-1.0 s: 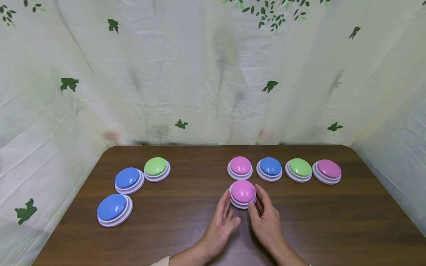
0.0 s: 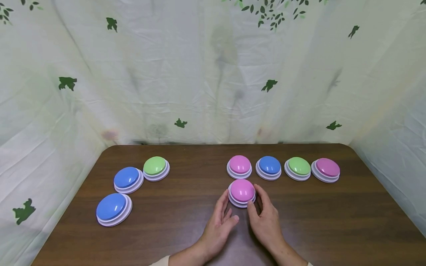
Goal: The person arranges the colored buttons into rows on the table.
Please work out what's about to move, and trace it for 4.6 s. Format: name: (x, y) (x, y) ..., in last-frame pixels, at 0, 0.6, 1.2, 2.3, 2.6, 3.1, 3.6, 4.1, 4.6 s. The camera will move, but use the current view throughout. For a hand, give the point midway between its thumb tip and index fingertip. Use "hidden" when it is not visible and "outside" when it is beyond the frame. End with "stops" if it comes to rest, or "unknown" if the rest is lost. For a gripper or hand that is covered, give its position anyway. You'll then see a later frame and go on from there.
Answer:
green button with white base: (156, 168) (156, 168) (156, 168) (160, 167) (159, 167) (164, 167) (175, 172) (191, 176) (214, 182)
left hand: (227, 201) (172, 191) (145, 170) (148, 171) (148, 171) (151, 171) (161, 177) (178, 185) (199, 191)
right hand: (245, 193) (190, 198) (162, 168) (164, 166) (162, 166) (167, 167) (177, 173) (195, 176) (220, 182)

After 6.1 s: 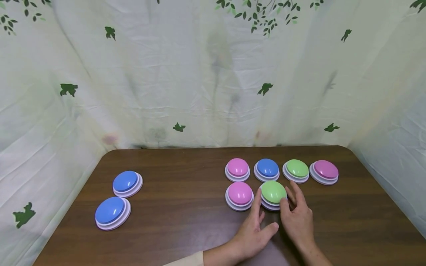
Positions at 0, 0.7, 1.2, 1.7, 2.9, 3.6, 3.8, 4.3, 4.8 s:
left hand: (263, 204) (264, 205) (263, 205) (263, 205) (204, 217) (88, 198) (85, 202) (87, 204) (91, 208)

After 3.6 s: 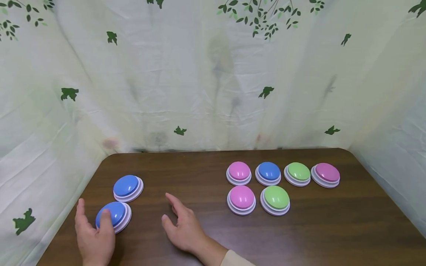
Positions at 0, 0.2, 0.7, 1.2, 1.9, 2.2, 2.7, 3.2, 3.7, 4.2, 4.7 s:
blue button with white base: (113, 216) (113, 216) (112, 216) (114, 216) (121, 215) (131, 214) (165, 207) (210, 201) (254, 200) (286, 197) (310, 199)
left hand: (89, 203) (86, 207) (87, 209) (91, 213) (94, 215) (106, 214) (145, 208) (193, 203) (237, 201) (277, 198) (305, 202)
right hand: (158, 204) (145, 202) (113, 212) (114, 214) (121, 209) (132, 207) (166, 202) (212, 199) (258, 197) (292, 185) (318, 182)

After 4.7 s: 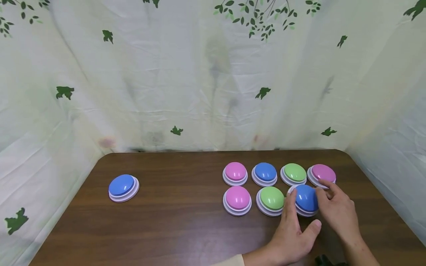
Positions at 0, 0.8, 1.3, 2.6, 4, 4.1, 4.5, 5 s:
blue button with white base: (123, 188) (123, 188) (123, 188) (123, 188) (122, 186) (123, 186) (133, 185) (157, 185)
left hand: (300, 203) (304, 208) (303, 209) (150, 165) (100, 184) (101, 184) (111, 182) (142, 183)
right hand: (313, 183) (313, 187) (313, 186) (185, 188) (117, 189) (118, 189) (129, 185) (156, 183)

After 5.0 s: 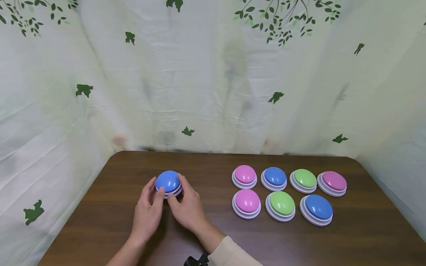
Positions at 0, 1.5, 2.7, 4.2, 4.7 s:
blue button with white base: (168, 184) (299, 186) (357, 211) (352, 210) (351, 210)
left hand: (154, 181) (290, 195) (353, 218) (351, 220) (334, 221)
right hand: (168, 182) (309, 170) (370, 192) (357, 188) (316, 187)

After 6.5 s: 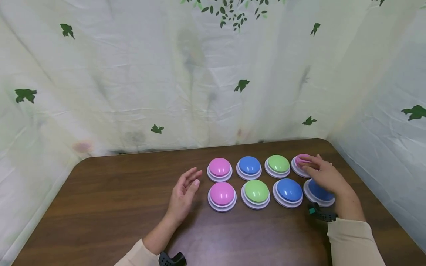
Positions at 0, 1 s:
left hand: (192, 175) (205, 186)
right hand: (295, 160) (323, 170)

